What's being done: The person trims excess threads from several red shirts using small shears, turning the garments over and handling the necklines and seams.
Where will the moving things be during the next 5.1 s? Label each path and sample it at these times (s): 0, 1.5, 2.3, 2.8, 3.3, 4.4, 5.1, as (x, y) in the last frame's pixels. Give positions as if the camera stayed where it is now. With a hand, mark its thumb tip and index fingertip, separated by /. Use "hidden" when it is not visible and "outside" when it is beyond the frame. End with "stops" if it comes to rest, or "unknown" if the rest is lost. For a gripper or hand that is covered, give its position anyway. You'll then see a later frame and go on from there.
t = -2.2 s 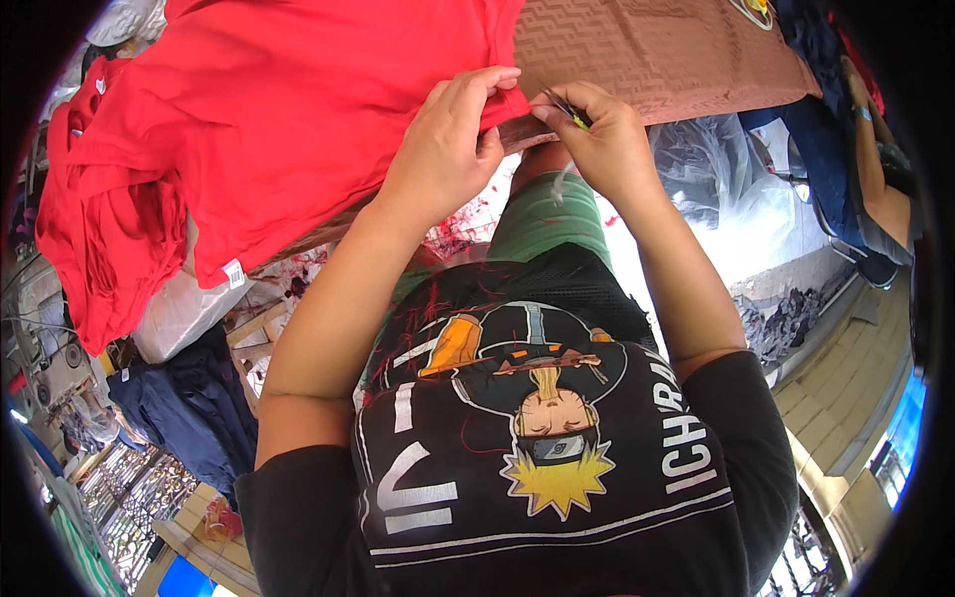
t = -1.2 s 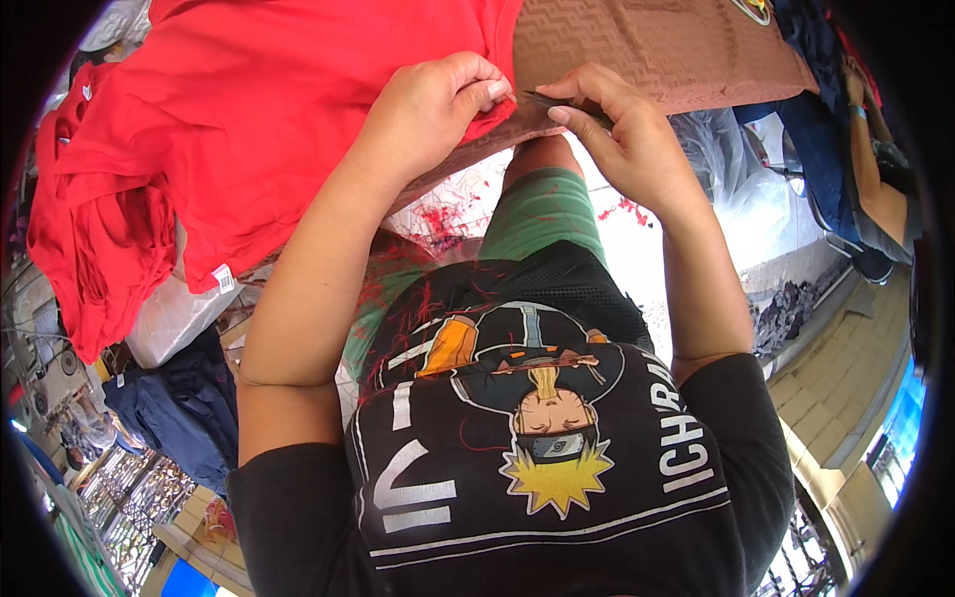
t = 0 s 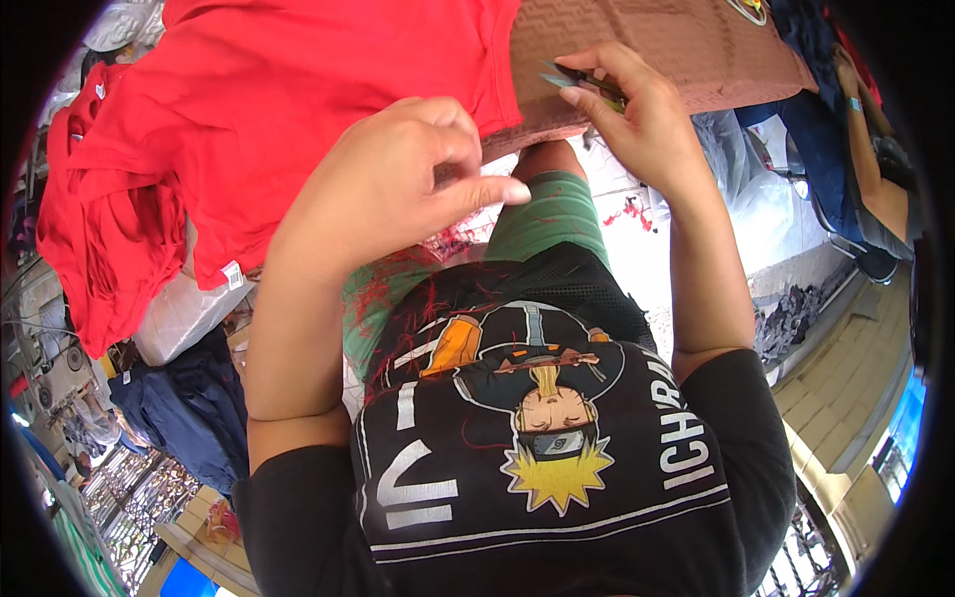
red sleeveless shirt: (306, 97) (282, 113) (294, 109) (292, 112) (245, 89) (269, 101) (270, 113)
small yellow-black thread shears: (589, 85) (550, 94) (573, 102) (534, 134) (618, 66) (543, 73) (559, 72)
left hand: (493, 168)/(472, 152) (498, 106)/(488, 114) (485, 128)/(482, 114) (469, 97)/(465, 103) (438, 86)/(477, 75) (475, 79)/(477, 65) (487, 120)/(473, 80)
right hand: (564, 95)/(559, 69) (537, 100)/(542, 75) (551, 115)/(554, 79) (519, 145)/(534, 135) (591, 69)/(599, 64) (505, 86)/(505, 114) (526, 85)/(515, 94)

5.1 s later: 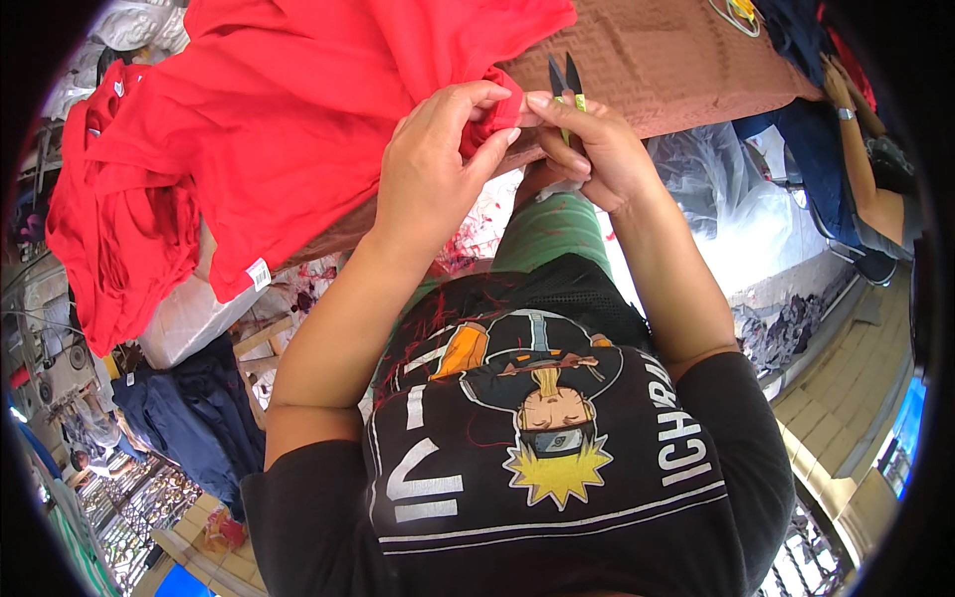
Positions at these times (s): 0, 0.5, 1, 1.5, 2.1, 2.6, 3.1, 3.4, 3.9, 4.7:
red sleeveless shirt: (306, 112) (298, 112) (296, 118) (303, 117) (298, 115) (318, 44) outside outside (425, 28) (436, 53)
small yellow-black thread shears: (569, 90) (542, 120) (581, 105) (534, 122) (594, 77) (642, 46) (675, 35) (697, 28) (729, 21) (734, 30)
left hand: (503, 132)/(492, 95) (500, 129)/(486, 92) (503, 127)/(490, 102) (508, 133)/(484, 80) (543, 226)/(527, 207) outside (209, 6)/(152, 28) unknown
right hand: (538, 101)/(528, 109) (533, 123)/(516, 100) (526, 122)/(536, 102) (530, 136)/(534, 109) (770, 498)/(731, 512) (632, 8)/(602, 36) unknown

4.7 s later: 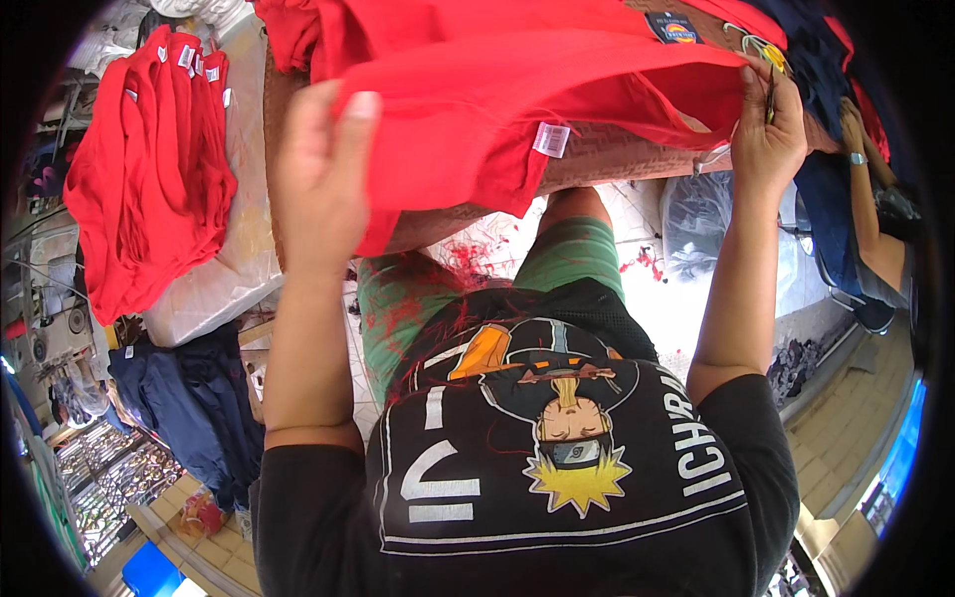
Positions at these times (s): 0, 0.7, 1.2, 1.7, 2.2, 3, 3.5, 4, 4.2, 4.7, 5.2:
red sleeveless shirt: (507, 82) (517, 91) (521, 98) (518, 107) (525, 101) (514, 103) (524, 110) (525, 113) (526, 113) (522, 134) (526, 117)
small yellow-black thread shears: (771, 94) hidden hidden hidden (575, 172) (558, 146) (588, 159) (577, 169) (576, 170) (624, 166) (582, 173)
left hand: (372, 102)/(369, 91) (519, 174)/(521, 137) (530, 157)/(518, 147) (474, 148)/(488, 177) (522, 179)/(520, 146) (531, 168)/(523, 156) (522, 165)/(520, 167) (524, 167)/(521, 167) (524, 167)/(519, 166) (450, 178)/(448, 163) (520, 204)/(524, 166)

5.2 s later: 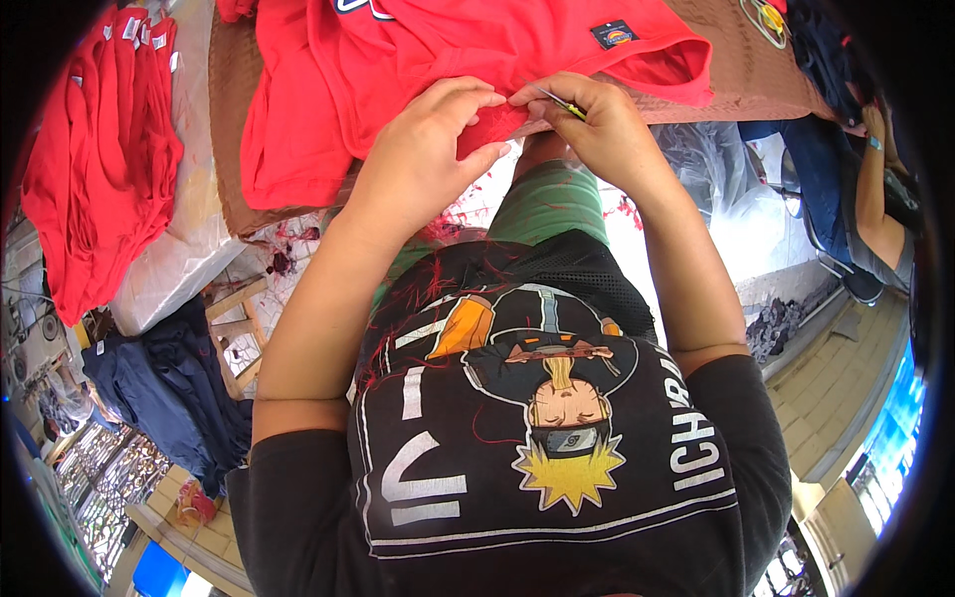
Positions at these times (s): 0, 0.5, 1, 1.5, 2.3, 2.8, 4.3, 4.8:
red sleeveless shirt: (500, 42) (493, 32) (490, 23) (494, 27) (501, 29) (502, 22) (490, 34) (504, 39)
small yellow-black thread shears: (564, 104) (542, 82) (554, 61) (530, 97) (538, 98) (553, 80) (558, 73) (570, 101)
left hand: (494, 136)/(497, 95) (476, 97)/(473, 84) (483, 108)/(486, 72) (491, 95)/(493, 73) (488, 82)/(485, 79) (491, 70)/(483, 65) (510, 117)/(508, 101) (502, 92)/(506, 92)
right hand: (539, 103)/(518, 94) (515, 86)/(529, 73) (530, 63)/(541, 54) (512, 103)/(515, 84) (529, 113)/(540, 88) (517, 91)/(514, 79) (534, 81)/(533, 59) (558, 108)/(556, 97)

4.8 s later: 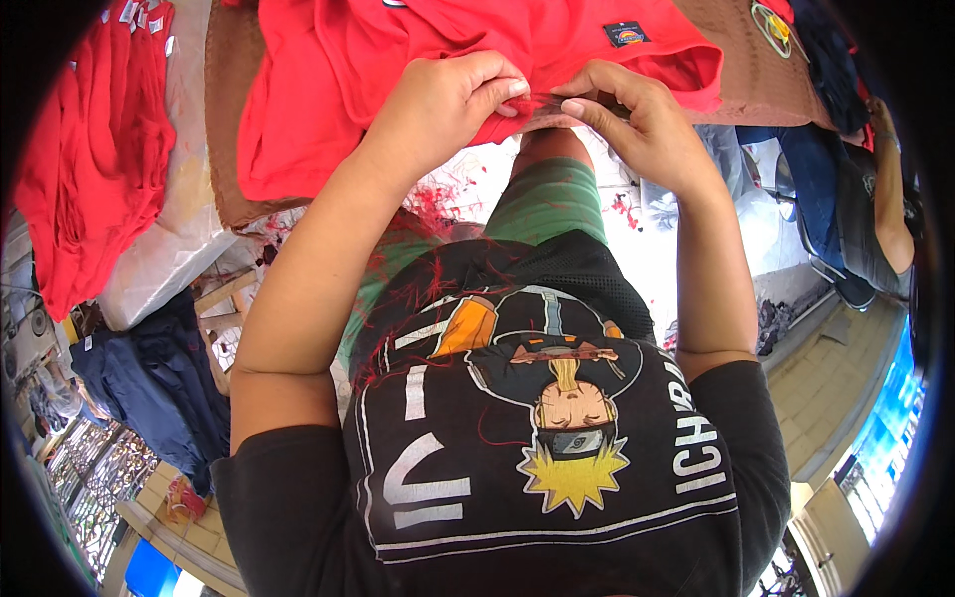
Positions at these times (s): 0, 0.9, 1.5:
red sleeveless shirt: (515, 33) (519, 31) (490, 16)
small yellow-black thread shears: (582, 100) (584, 91) (645, 53)
left hand: (514, 87)/(517, 87) (501, 85)/(504, 99) outside
right hand: (570, 106)/(567, 95) (565, 99)/(560, 84) (635, 57)/(635, 41)

